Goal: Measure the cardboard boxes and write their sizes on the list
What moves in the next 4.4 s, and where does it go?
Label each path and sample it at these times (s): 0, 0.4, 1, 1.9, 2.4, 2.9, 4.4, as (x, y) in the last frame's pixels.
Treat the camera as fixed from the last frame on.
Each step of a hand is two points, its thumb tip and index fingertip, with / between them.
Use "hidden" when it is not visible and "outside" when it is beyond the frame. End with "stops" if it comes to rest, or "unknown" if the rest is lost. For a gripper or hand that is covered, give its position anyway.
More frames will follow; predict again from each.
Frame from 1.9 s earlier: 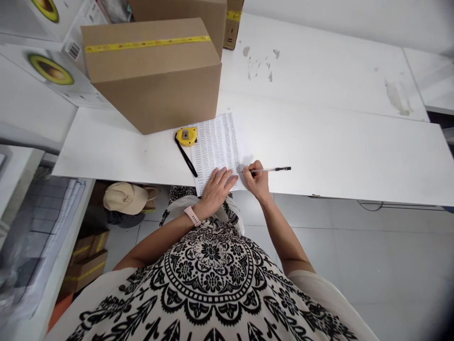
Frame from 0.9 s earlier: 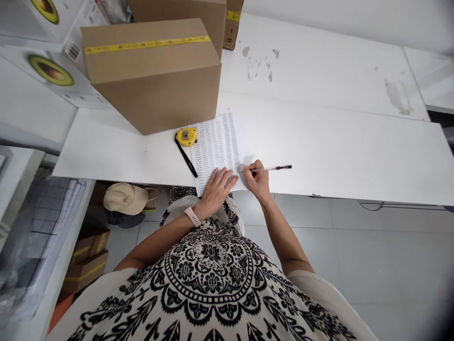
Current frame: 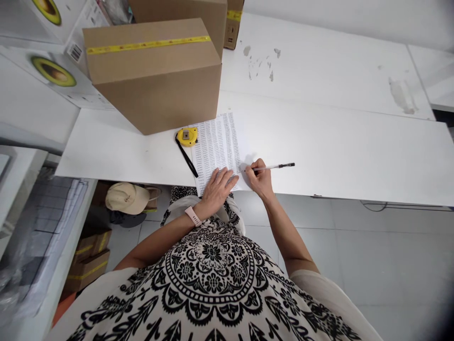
yellow tape measure: (188, 137) (188, 137) (188, 137) (190, 137) (189, 152) (125, 143) (92, 104)
black and clear pen: (270, 168) (269, 168) (269, 167) (217, 185) stops
left hand: (228, 188)/(238, 177) (229, 187)/(237, 177) (228, 187)/(237, 177) (195, 145)/(189, 130) (199, 164)/(188, 131) (142, 151)/(133, 132) (103, 90)/(111, 107)
right hand: (246, 167)/(252, 171) (245, 168)/(252, 172) (246, 166)/(252, 171) (250, 164)/(246, 155) (205, 148)/(199, 142) (232, 108)/(233, 115) (237, 93)/(240, 96)

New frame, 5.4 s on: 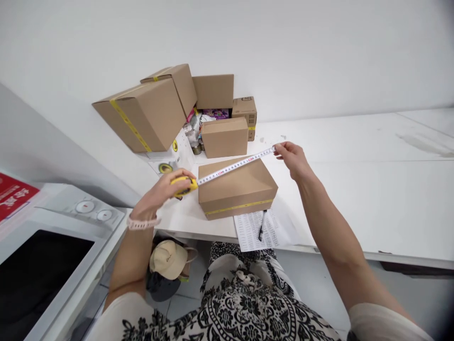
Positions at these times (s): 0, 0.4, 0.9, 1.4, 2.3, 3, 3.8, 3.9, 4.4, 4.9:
cardboard box with yellow tape: (236, 188) (236, 188) (236, 188) (236, 188) (235, 183) (227, 169) stops
yellow tape measure: (184, 186) (269, 249) (261, 259) (259, 259) (201, 218) (239, 241) (229, 211) (231, 211) (237, 220) (243, 222)
left hand: (194, 184)/(198, 182) (275, 243)/(282, 230) (271, 247)/(273, 233) (270, 246)/(273, 231) (201, 210)/(197, 198) (247, 231)/(254, 214) (233, 194)/(249, 198) (234, 193)/(248, 197) (241, 203)/(254, 203) (247, 204)/(260, 205)
right hand: (273, 146)/(273, 150) (231, 154)/(236, 158) (230, 158)/(235, 159) (230, 159)/(236, 160) (271, 198)/(265, 183) (255, 164)/(258, 157) (235, 140)/(231, 137) (234, 142)/(230, 138) (233, 137)/(232, 146) (233, 137)/(232, 147)

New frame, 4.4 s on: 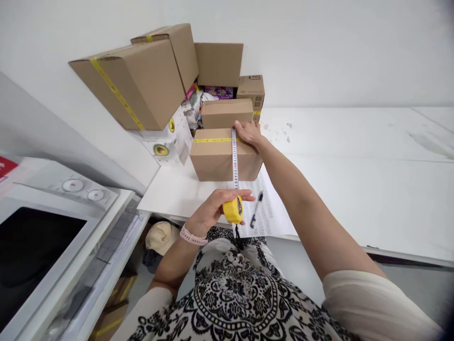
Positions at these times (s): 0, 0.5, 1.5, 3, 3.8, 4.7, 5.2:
yellow tape measure: (233, 209) (239, 212) (236, 209) (217, 189) stops
black and clear pen: (256, 209) (256, 209) (256, 209) (305, 218) stops
left hand: (240, 194)/(253, 195) (247, 196)/(259, 197) (242, 218)/(229, 179) (262, 229)/(271, 221) stops
right hand: (235, 121)/(233, 130) (235, 121)/(234, 132) (256, 197)/(257, 200) (274, 208)/(283, 214) (275, 211)/(285, 219) stops

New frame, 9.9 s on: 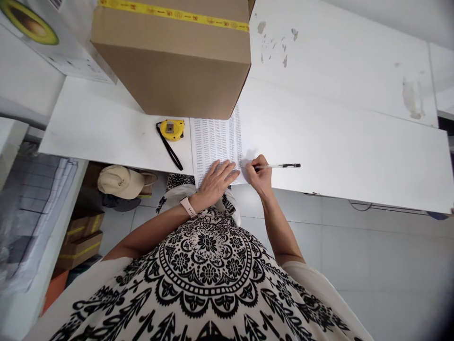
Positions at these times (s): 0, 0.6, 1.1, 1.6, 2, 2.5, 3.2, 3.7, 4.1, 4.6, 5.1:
cardboard box with yellow tape: (176, 57) (176, 57) (176, 57) (176, 57) (176, 57) (176, 57) (176, 57) (203, 118) stops
yellow tape measure: (172, 130) (172, 130) (172, 130) (177, 132) (195, 162) (92, 107) (109, 85) (102, 88) (92, 104) (96, 105) (91, 104)
black and clear pen: (274, 166) (273, 167) (260, 156) (240, 163) stops
left hand: (226, 178)/(239, 173) (226, 178)/(238, 173) (203, 156)/(203, 148) (187, 143)/(173, 122) (202, 178)/(196, 144) (118, 123)/(100, 95) (129, 97)/(122, 83) (103, 71)/(104, 102) (89, 85)/(112, 107) (96, 83)/(114, 108) (100, 86)/(115, 110)
right hand: (246, 163)/(254, 169) (246, 163)/(254, 168) (266, 148)/(258, 138) (259, 154)/(259, 142) (210, 161)/(209, 158) (293, 110)/(284, 112) (238, 84)/(235, 94) (263, 86)/(260, 98) (256, 89)/(255, 98) (255, 91)/(256, 98) (254, 92)/(251, 103)

